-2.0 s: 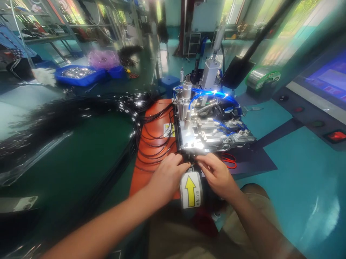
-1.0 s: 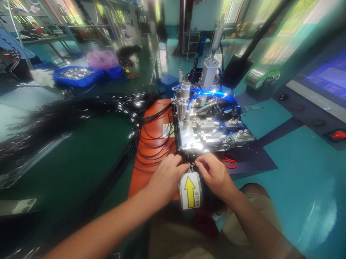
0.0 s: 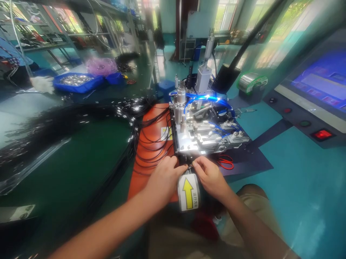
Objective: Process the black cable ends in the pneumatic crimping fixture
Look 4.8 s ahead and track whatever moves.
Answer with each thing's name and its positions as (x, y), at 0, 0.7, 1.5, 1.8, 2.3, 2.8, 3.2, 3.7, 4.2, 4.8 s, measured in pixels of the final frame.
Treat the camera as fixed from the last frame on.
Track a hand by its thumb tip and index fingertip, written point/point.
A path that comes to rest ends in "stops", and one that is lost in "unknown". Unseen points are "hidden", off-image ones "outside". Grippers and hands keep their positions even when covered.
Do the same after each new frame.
black cable: (190, 166) (185, 167) (183, 171) (181, 167) (161, 169) stops
black cable: hidden hidden hidden hidden (125, 159) (121, 148) (164, 182) (203, 185) (200, 177) (201, 178)
left hand: (178, 172)/(187, 167) (176, 170)/(179, 172) (172, 175)/(175, 179) (168, 176)/(173, 179) (123, 169)/(114, 168) (122, 155)/(121, 151) (156, 176)/(163, 177) (197, 194)/(203, 184) (194, 184)/(194, 183) (194, 184)/(193, 183)
right hand: (194, 162)/(194, 168) (200, 168)/(199, 170) (185, 223)/(179, 221) (187, 222)/(180, 221) (186, 221)/(179, 221) (186, 219)/(178, 219) (171, 243)/(153, 216) (208, 187)/(207, 187) (207, 181)/(206, 178) (211, 176)/(209, 180)

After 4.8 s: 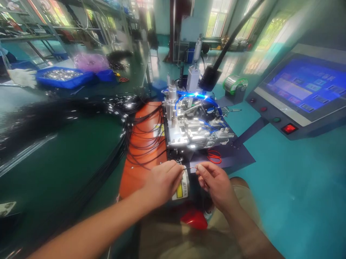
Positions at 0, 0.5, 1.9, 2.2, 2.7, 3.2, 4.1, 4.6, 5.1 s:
right hand: (199, 166)/(197, 170) (196, 168)/(194, 172) (198, 174)/(193, 170) (201, 169)/(198, 169) (198, 168)/(196, 169) (194, 171)/(193, 172) (202, 163)/(199, 165) (196, 165)/(193, 171) (193, 165)/(192, 171)

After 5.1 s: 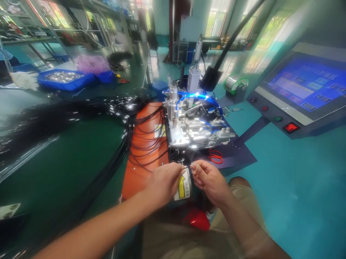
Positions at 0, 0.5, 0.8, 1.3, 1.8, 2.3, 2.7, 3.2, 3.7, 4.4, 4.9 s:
right hand: (195, 165)/(194, 171) (192, 164)/(190, 168) (191, 163)/(190, 168) (191, 168)/(190, 167) (195, 166)/(194, 162) (194, 169)/(192, 164) (193, 169)/(192, 165) (192, 168)/(191, 169) (193, 167)/(192, 169) (188, 162)/(189, 168) (187, 167)/(187, 162)

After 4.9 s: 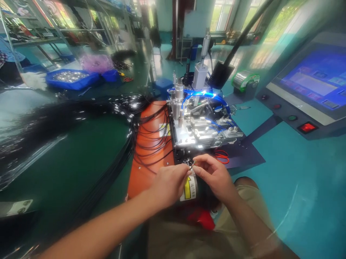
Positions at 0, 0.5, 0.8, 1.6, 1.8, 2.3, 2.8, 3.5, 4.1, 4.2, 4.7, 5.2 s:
black cable: (191, 167) (191, 167) (191, 167) (191, 168) (191, 168) (189, 165) (189, 166) (190, 168) (190, 163) (189, 164) (188, 162) (186, 161)
left hand: (188, 174)/(185, 179) (187, 175)/(186, 180) (187, 175)/(185, 180) (187, 175)/(184, 181) (186, 176)/(183, 182) (186, 172)/(185, 178) (186, 173)/(186, 179) (186, 175)/(184, 182) (187, 172)/(189, 169) (185, 171)/(187, 171) (183, 168)/(184, 169) (182, 167)/(184, 168)
right hand: (193, 168)/(193, 162) (195, 165)/(197, 168) (195, 165)/(197, 169) (195, 165)/(196, 170) (196, 167)/(198, 170) (195, 164)/(197, 168) (191, 169)/(193, 166) (194, 168)/(196, 170) (195, 163)/(196, 168) (195, 163)/(195, 169) (198, 157)/(198, 163) (193, 157)/(195, 163)

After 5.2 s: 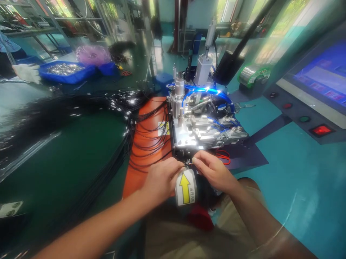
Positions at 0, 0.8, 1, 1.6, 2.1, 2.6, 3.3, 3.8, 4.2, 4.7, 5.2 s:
left hand: (182, 170)/(184, 171) (182, 169)/(183, 170) (182, 169)/(184, 170) (181, 168)/(183, 169) (181, 169)/(182, 169) (181, 168)/(183, 170) (183, 170)/(186, 170) (181, 170)/(185, 171) (181, 170)/(185, 171) (181, 168)/(185, 169) (179, 164)/(185, 164)
right hand: (194, 160)/(196, 166) (195, 156)/(195, 165) (191, 166)/(192, 164) (190, 162)/(192, 165) (188, 161)/(190, 165) (190, 161)/(192, 166) (196, 157)/(194, 163) (196, 159)/(199, 168) (193, 158)/(198, 167) stops

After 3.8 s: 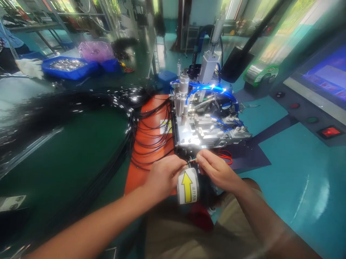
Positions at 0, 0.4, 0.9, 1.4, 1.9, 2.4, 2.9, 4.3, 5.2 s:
left hand: (184, 169)/(187, 170) (183, 169)/(187, 170) (184, 167)/(187, 168) (181, 163)/(188, 163) stops
right hand: (199, 158)/(201, 167) (196, 157)/(201, 166) (196, 157)/(199, 166) (196, 157)/(197, 165) (195, 156)/(196, 165) (195, 157)/(195, 165) (195, 157)/(196, 165) (195, 162)/(192, 167) (200, 162)/(196, 158)

